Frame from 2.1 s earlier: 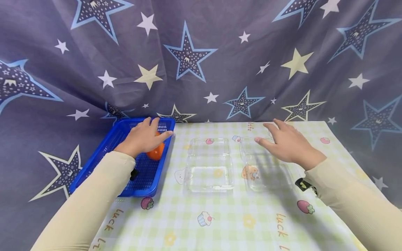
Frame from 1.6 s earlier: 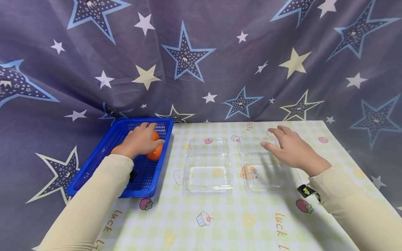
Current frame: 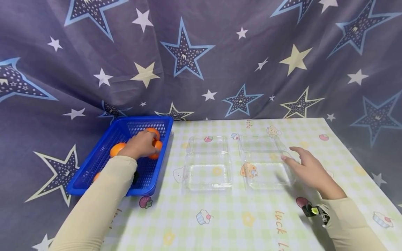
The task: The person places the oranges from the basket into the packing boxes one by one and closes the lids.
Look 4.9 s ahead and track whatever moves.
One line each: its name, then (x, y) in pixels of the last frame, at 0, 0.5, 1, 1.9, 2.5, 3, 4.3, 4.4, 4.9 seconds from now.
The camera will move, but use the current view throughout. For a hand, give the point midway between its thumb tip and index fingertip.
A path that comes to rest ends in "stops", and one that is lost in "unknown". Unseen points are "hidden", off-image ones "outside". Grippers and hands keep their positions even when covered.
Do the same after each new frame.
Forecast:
orange: (155, 150) (153, 151) (152, 152) (150, 150) (148, 136) (149, 130) (195, 135) (199, 135) (237, 134)
left hand: (154, 146) (153, 148) (153, 150) (151, 149) (148, 137) (147, 129) (196, 134) (201, 134) (233, 134)
right hand: (280, 150) (283, 154) (285, 156) (283, 160) stops

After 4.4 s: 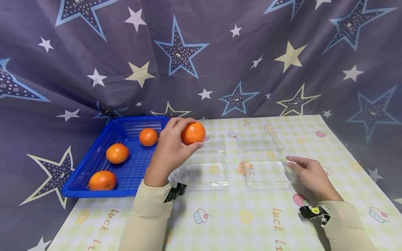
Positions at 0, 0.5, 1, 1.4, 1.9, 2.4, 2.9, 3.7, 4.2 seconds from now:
orange: (193, 134) (231, 133) (257, 137) (269, 150) (272, 162) (272, 167) (275, 165) stops
left hand: (195, 133) (228, 132) (253, 137) (264, 150) (265, 162) (265, 166) (262, 163) (264, 167) (262, 164)

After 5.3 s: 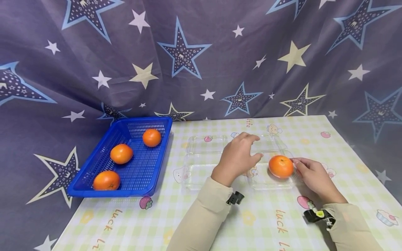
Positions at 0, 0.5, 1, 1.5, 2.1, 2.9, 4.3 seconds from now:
left hand: (255, 146) (244, 138) (223, 134) (193, 130) (176, 127) (148, 127) (145, 129)

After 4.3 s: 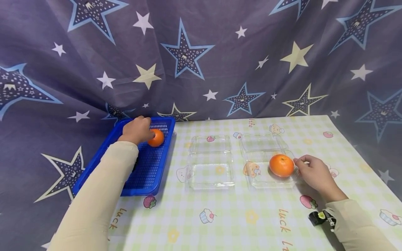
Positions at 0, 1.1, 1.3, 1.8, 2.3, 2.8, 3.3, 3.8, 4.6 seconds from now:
orange: (156, 138) (158, 138) (158, 138) (157, 140) (155, 143) (153, 146) (149, 141) (142, 134) (147, 131)
left hand: (148, 129) (152, 134) (153, 135) (151, 137) (152, 141) (151, 147) (145, 141) (138, 134) (145, 131)

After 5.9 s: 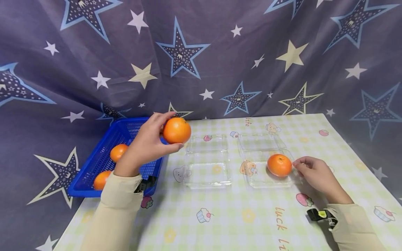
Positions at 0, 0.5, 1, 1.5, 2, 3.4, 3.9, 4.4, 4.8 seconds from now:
orange: (177, 131) (199, 138) (226, 146) (240, 152) (248, 154) (261, 165) stops
left hand: (176, 130) (196, 138) (221, 146) (235, 151) (243, 154) (255, 164) stops

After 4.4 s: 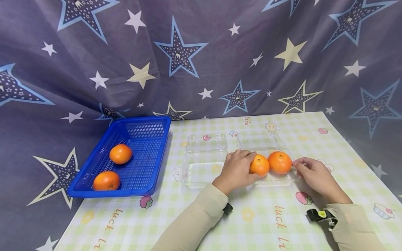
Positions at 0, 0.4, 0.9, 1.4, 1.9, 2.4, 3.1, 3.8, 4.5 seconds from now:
left hand: (253, 163) (253, 162) (245, 150) (244, 151) (245, 150) (246, 150) (244, 149) (240, 147) (240, 148)
right hand: (286, 162) (286, 163) (288, 152) (283, 150) stops

